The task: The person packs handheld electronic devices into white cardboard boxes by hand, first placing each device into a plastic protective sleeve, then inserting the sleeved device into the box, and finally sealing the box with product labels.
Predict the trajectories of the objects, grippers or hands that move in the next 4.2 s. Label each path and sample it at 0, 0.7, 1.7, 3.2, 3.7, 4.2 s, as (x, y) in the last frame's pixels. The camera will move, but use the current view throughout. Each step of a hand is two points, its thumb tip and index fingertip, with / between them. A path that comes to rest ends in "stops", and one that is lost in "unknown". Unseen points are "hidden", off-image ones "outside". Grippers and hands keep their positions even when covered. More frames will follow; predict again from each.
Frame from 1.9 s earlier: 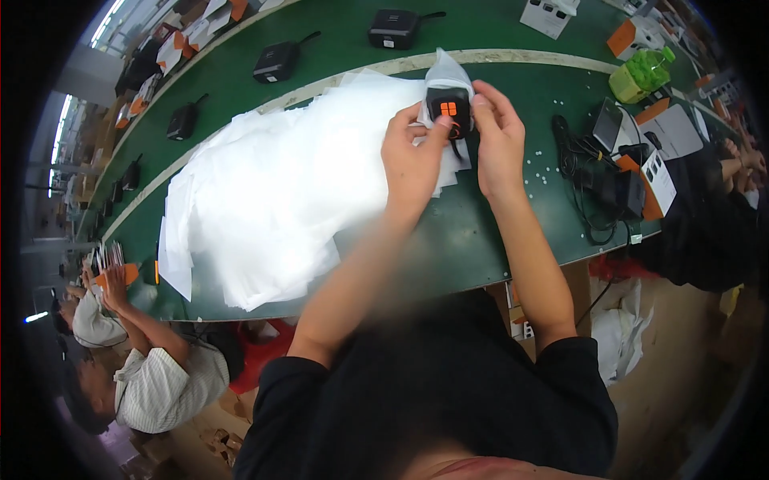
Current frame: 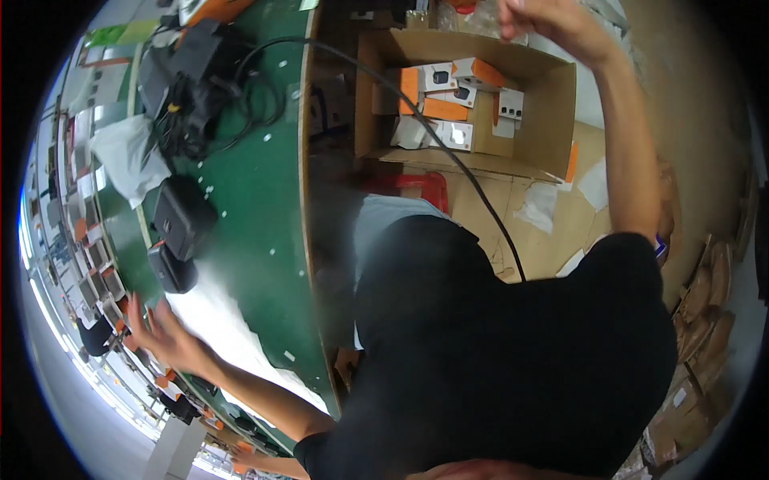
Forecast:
large brown cardboard carton: (466, 106) (474, 149) (498, 154) (508, 147) (501, 143) (491, 162)
white and orange product box: hidden hidden (543, 146) (593, 142) (112, 170) (151, 182)
left hand: (163, 288)/(137, 281) (404, 163)/(390, 164) (419, 240)/(413, 218) (440, 213)/(437, 194) (446, 210)/(440, 178) (423, 229)/(420, 207)
right hand: (565, 59)/(566, 70) (471, 214)/(463, 202) (533, 105)/(537, 115) (618, 179)/(602, 136) (108, 143)/(77, 95) (599, 100)/(590, 98)

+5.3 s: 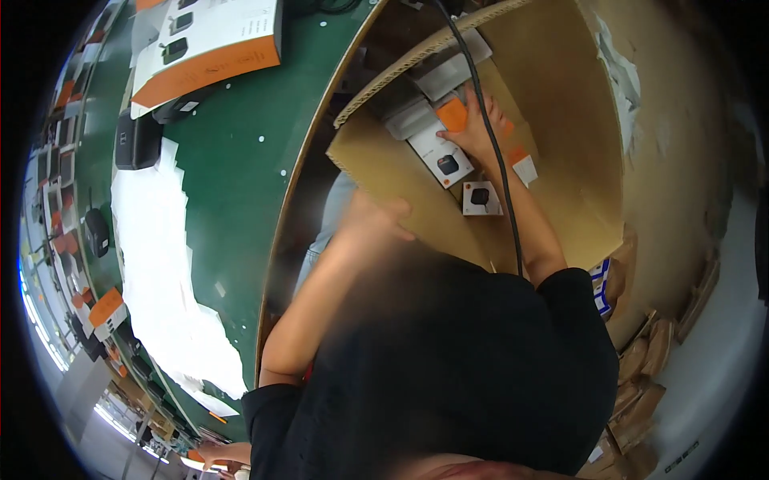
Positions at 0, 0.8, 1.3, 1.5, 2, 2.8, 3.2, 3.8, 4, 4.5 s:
large brown cardboard carton: (481, 150) (495, 124) (484, 132) (477, 134) (476, 128) (465, 126) (495, 137) (494, 124) (488, 129) (478, 127)
white and orange product box: (471, 118) hidden (243, 82) stops
white and orange product box: hidden hidden hidden hidden (467, 97) (469, 102) (598, 224) hidden outside outside
left hand: (410, 207)/(408, 185) (420, 178)/(423, 158) (404, 175)/(409, 157) (397, 183)/(398, 166) (405, 200)/(403, 177) (405, 187)/(404, 172) (417, 164)/(421, 151) (437, 134)/(426, 119) (433, 153)/(402, 139) (445, 127)/(438, 120)

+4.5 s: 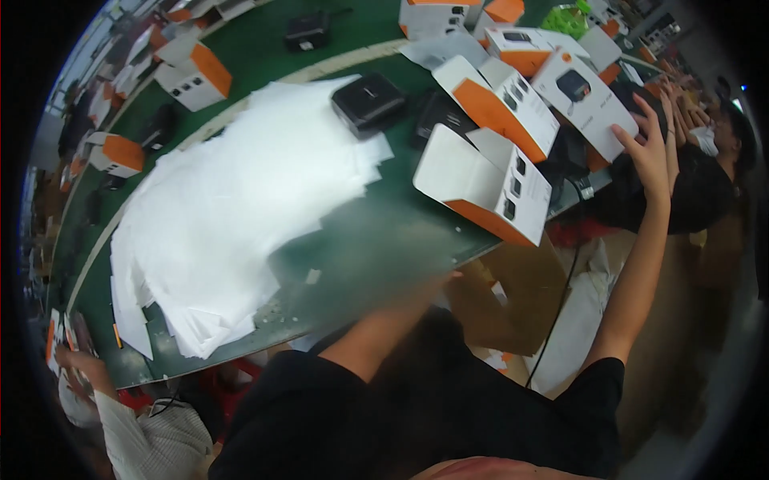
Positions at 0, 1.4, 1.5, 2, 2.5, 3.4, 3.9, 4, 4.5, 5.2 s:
black portable speaker: (369, 103) (369, 103) (369, 103) (369, 103) (369, 103) (367, 103) (400, 67) stops
white and orange product box: (435, 16) (440, 9) outside hidden hidden (299, 43) stops
black portable speaker: (308, 30) (308, 30) (308, 30) (308, 30) (308, 30) (410, 23) (384, 34) (377, 37) (332, 61) (317, 123)
white plastic sleeve: hidden hidden hidden hidden hidden hidden hidden hidden (313, 144) (299, 173)
left hand: (490, 287)/(484, 278) (432, 25)/outside (399, 4)/outside (591, 48)/(605, 36) outside (359, 126)/(338, 85) (348, 123)/(336, 97) (328, 155)/(318, 130) (300, 162)/(294, 157) (269, 143)/(271, 138)
right hand: (615, 129)/(626, 100) (619, 195)/(619, 170) (637, 201)/(639, 179) (694, 216)/(698, 187) (680, 242)/(681, 220) (383, 21)/(402, 3) outside outside (331, 49)/(336, 51) (319, 88)/(303, 106)

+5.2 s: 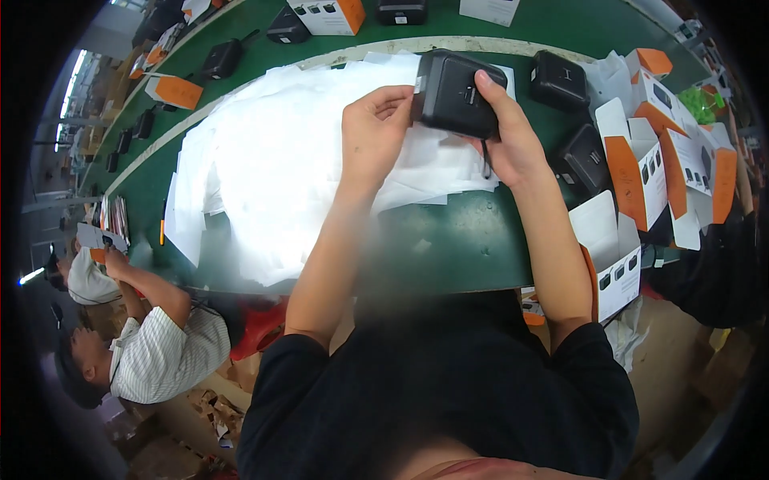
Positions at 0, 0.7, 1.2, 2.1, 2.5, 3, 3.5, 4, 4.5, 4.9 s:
white and orange product box: (489, 11) (489, 11) (489, 11) (489, 11) (557, 1) (579, 17) stops
black portable speaker: (459, 94) (466, 105) (475, 89) hidden outside hidden hidden hidden hidden hidden
white plastic sleeve: (435, 138) (433, 155) (421, 71) hidden outside hidden hidden hidden hidden hidden
black portable speaker: (401, 10) (401, 10) (401, 10) (401, 10) (401, 10) (501, 0) (505, 25) (510, 74) (458, 93) (467, 110)
white plastic sleeve: hidden hidden hidden hidden hidden hidden hidden (450, 103) (434, 137) (427, 101)
left hand: (415, 97)/(415, 92) (419, 88)/(418, 78) (454, 116)/(453, 109) outside outside (479, 106)/(472, 76) (440, 137)/(433, 121) (435, 105)/(429, 103) (421, 103)/(418, 93) (433, 101)/(434, 94)
right hand: (493, 71)/(461, 76) (494, 84)/(462, 91) (467, 73)/(473, 78) unknown

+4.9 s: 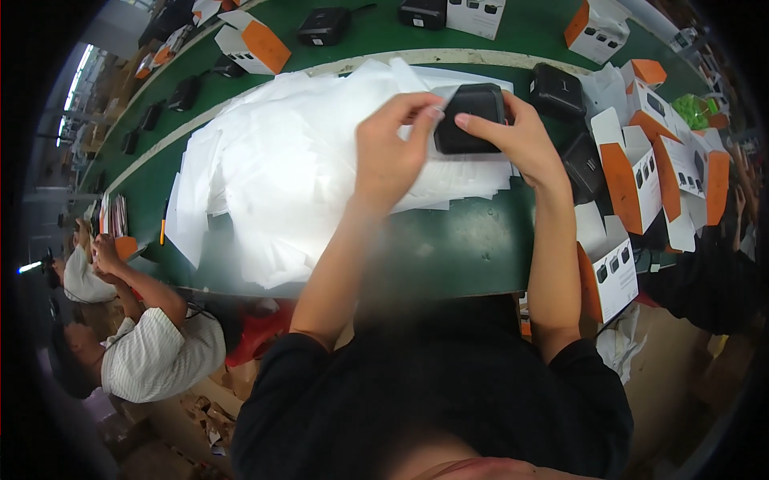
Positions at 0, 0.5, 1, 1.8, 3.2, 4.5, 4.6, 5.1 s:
black portable speaker: (470, 119) (493, 92) (502, 35) outside hidden hidden hidden hidden
white plastic sleeve: (430, 110) (442, 75) (525, 73) outside hidden hidden hidden hidden
black portable speaker: (422, 12) (422, 12) (422, 12) (422, 12) hidden (459, 115) (456, 126) (442, 111)
white plastic sleeve: hidden hidden hidden hidden (445, 128) (430, 125) (421, 114) (448, 112)
left hand: (436, 111)/(437, 103) (474, 131)/(465, 127) (519, 63)/(520, 70) outside (450, 140)/(446, 125) (411, 89)/(418, 89) (410, 85)/(413, 84) (422, 65)/(426, 68)
right hand: (459, 123)/(468, 105) (475, 87)/(484, 81) (460, 102)/(486, 61) outside outside (484, 96)/(467, 92) (476, 98)/(467, 93) (498, 71)/(473, 62)

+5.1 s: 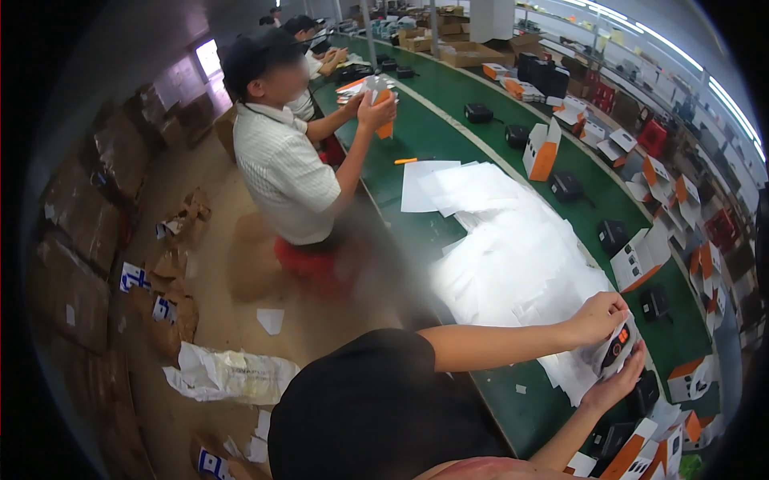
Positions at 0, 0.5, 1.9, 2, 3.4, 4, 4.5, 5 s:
white plastic sleeve: (604, 348) (627, 341) (668, 291) (665, 295) hidden hidden hidden hidden
black portable speaker: (654, 302) (654, 302) (654, 302) (654, 302) hidden (647, 354) (622, 341) (627, 340)
white plastic sleeve: hidden hidden hidden hidden hidden (596, 340) (574, 352) (579, 350)
left hand: (627, 317)/(625, 319) (657, 361)/(656, 363) (668, 285)/(673, 276) (667, 299)/(676, 287) (586, 343)/(589, 329) (596, 324)/(593, 320) (596, 329)/(600, 323) (613, 321)/(614, 315)
right hand: (641, 356)/(636, 339) (604, 367)/(631, 357) (677, 316)/(675, 296) (673, 318)/(672, 298) (722, 299)/(714, 291) (652, 370)/(637, 348) (635, 348)/(616, 336) (641, 353)/(626, 334)

